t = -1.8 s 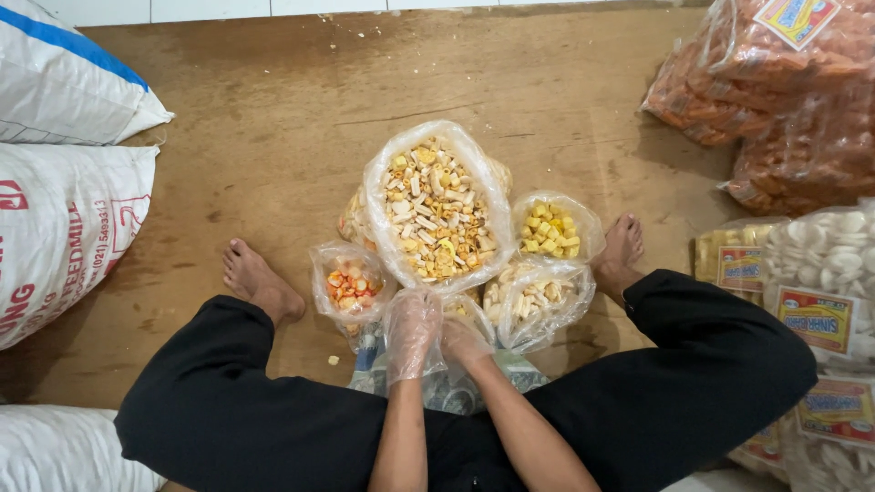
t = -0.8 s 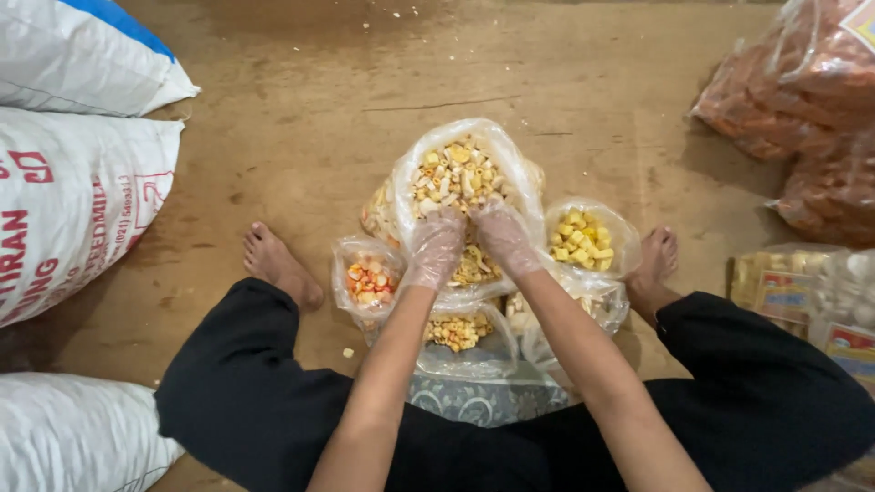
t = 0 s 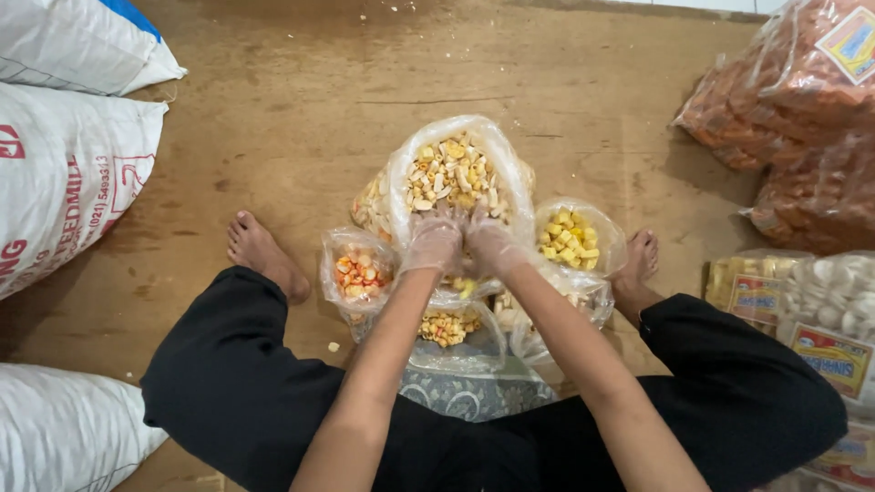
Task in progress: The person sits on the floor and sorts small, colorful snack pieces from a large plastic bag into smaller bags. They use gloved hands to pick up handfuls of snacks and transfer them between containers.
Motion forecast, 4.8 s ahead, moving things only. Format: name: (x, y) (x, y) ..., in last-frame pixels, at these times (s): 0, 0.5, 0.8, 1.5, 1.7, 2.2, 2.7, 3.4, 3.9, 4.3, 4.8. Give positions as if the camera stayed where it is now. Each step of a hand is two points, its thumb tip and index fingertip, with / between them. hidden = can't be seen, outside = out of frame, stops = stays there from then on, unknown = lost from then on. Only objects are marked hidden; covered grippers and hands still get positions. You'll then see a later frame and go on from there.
handful of mixed snack pieces: hidden hidden hidden (459, 206) (460, 206) (449, 216) (466, 205) (396, 135) (447, 224) (455, 217) (477, 235)
left hand: (469, 252)/(464, 220) (454, 243)/(458, 220) (444, 240)/(451, 242) (469, 223)/(462, 212) (472, 223)/(464, 221) (461, 219)/(463, 211) (469, 197)/(471, 197) (420, 135)/(415, 101) (474, 217)/(461, 222) (479, 216)/(470, 216) (504, 234)/(498, 241)
right hand: (469, 281)/(468, 244) (461, 240)/(468, 225) (473, 238)/(477, 230) (478, 216)/(474, 193) (462, 219)/(467, 190) (470, 223)/(461, 189) (475, 216)/(467, 182) (586, 297)/(565, 287) (567, 352)/(573, 327) (582, 325)/(555, 310) (558, 279)/(541, 254)

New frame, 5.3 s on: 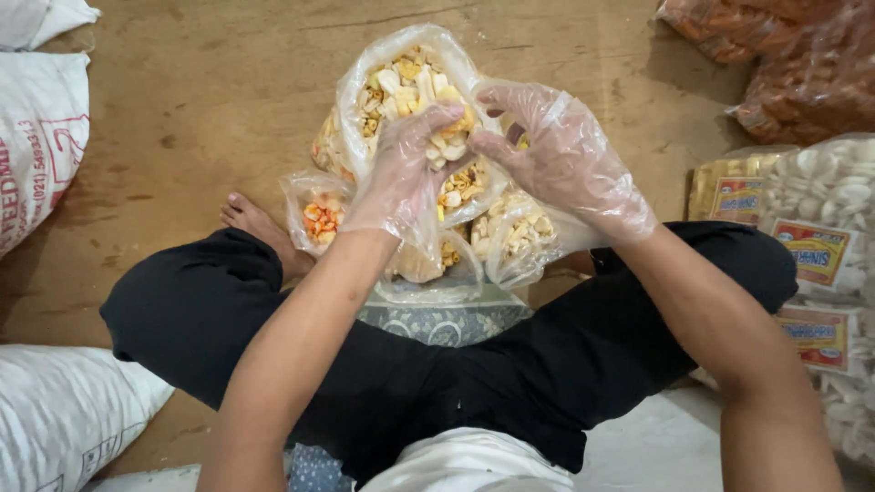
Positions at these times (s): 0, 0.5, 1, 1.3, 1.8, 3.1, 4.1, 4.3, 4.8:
handful of mixed snack pieces: (431, 119) (449, 123) (448, 119) (447, 119) (429, 107) (413, 99) (444, 119) (427, 115) (424, 136)
small yellow snack piece: hidden hidden (489, 116) (490, 112) (550, 96) hidden hidden hidden hidden
left hand: (463, 115)/(465, 118) (493, 109)/(469, 144) (493, 108)/(474, 139) (479, 105)/(464, 137) (459, 103)/(466, 111) (444, 92)/(446, 92) (473, 117)/(475, 120) (457, 115)/(459, 116) (456, 134)/(459, 137)
right hand: (472, 138)/(480, 94) (468, 157)/(474, 123) (496, 129)/(480, 102) (489, 127)/(473, 98) (539, 107)/(535, 130) (530, 158)/(499, 161) (511, 146)/(503, 128) (544, 192)/(542, 193) (549, 187)/(542, 165)

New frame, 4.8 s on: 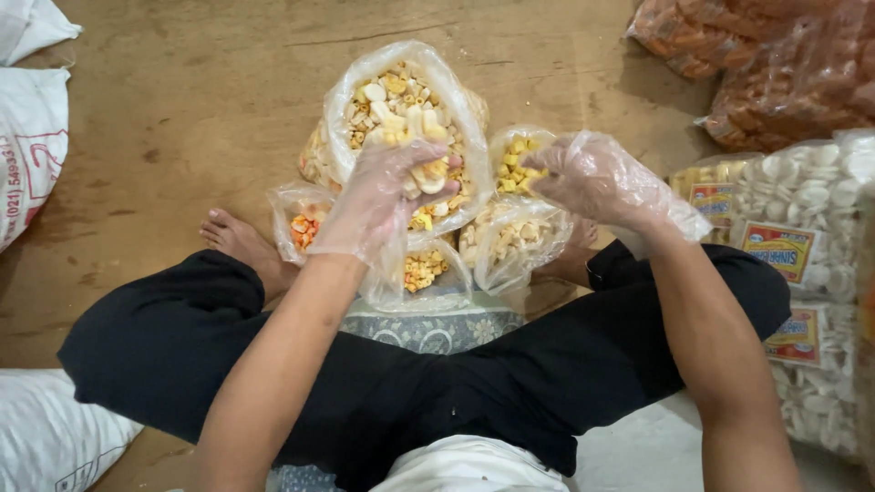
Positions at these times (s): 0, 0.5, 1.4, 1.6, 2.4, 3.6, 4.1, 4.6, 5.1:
handful of mixed snack pieces: (413, 148) (448, 159) (441, 144) (437, 140) (432, 140) (410, 142) (426, 152) (444, 158) (427, 152)
small yellow snack piece: hidden hidden (512, 112) (521, 103) (528, 94) hidden hidden hidden hidden
left hand: (444, 146)/(447, 149) (497, 160)/(489, 164) (472, 137)/(483, 135) (468, 131)/(478, 132) (460, 128)/(466, 129) (439, 125)/(446, 128) (467, 142)/(476, 152) (484, 148)/(478, 151) (460, 143)/(457, 132)
right hand: (534, 195)/(526, 175) (489, 164)/(473, 128) (499, 124)/(499, 90) (504, 117)/(499, 91) (508, 101)/(531, 139) (456, 250)/(457, 218) (468, 163)/(455, 104) (462, 156)/(464, 136) (529, 161)/(524, 150)

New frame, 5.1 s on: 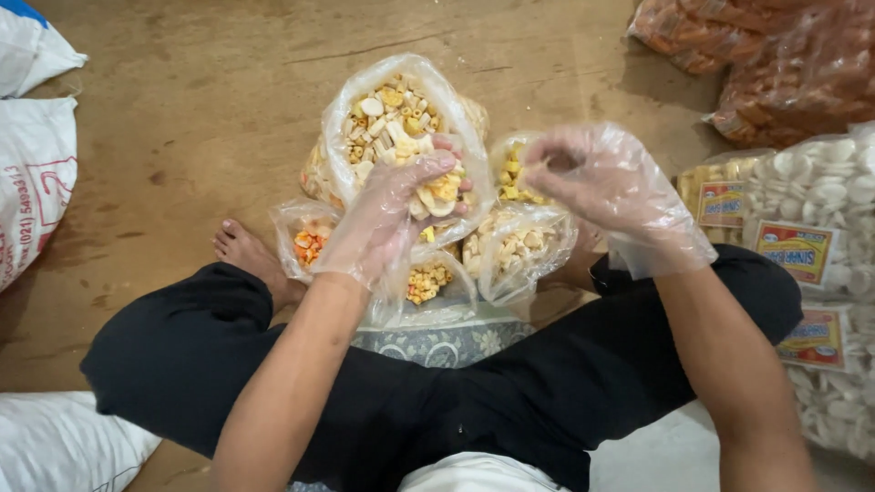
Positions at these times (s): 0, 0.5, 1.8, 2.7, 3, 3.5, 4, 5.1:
handful of mixed snack pieces: (422, 174) (449, 187) (467, 220) (436, 217) (449, 216) (458, 200) (473, 191) (396, 208)
left hand: (455, 164)/(452, 152) (480, 176)/(478, 170) (499, 222)/(501, 202) (465, 213)/(462, 192) (477, 219)/(481, 187) (486, 203)/(492, 153) (496, 189)/(504, 146) (417, 210)/(424, 166)
right hand: (527, 178)/(521, 167) (538, 221)/(531, 211) (560, 118)/(557, 119) (533, 220)/(535, 212) (513, 212)/(509, 191) (494, 194)/(484, 176) (541, 154)/(534, 143) (448, 220)/(439, 164)

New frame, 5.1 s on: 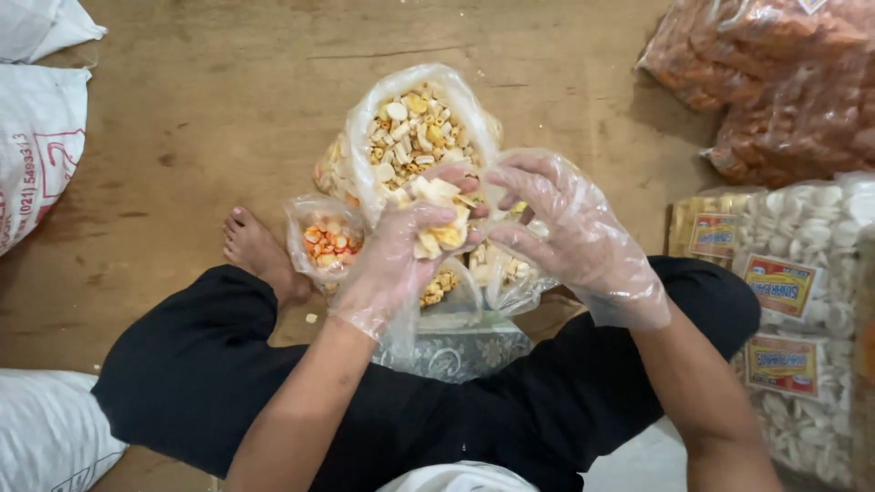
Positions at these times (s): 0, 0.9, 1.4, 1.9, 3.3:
handful of mixed snack pieces: (433, 215) (472, 224) (473, 225) (436, 236) (463, 222)
left hand: (455, 218)/(462, 177) (500, 234)/(501, 206) (502, 235)/(514, 188) (461, 237)/(472, 192) (489, 206)/(499, 186)
right hand: (491, 231)/(488, 178) (498, 216)/(485, 189) (543, 178)/(544, 156) (564, 268)/(555, 239) (511, 184)/(490, 149)

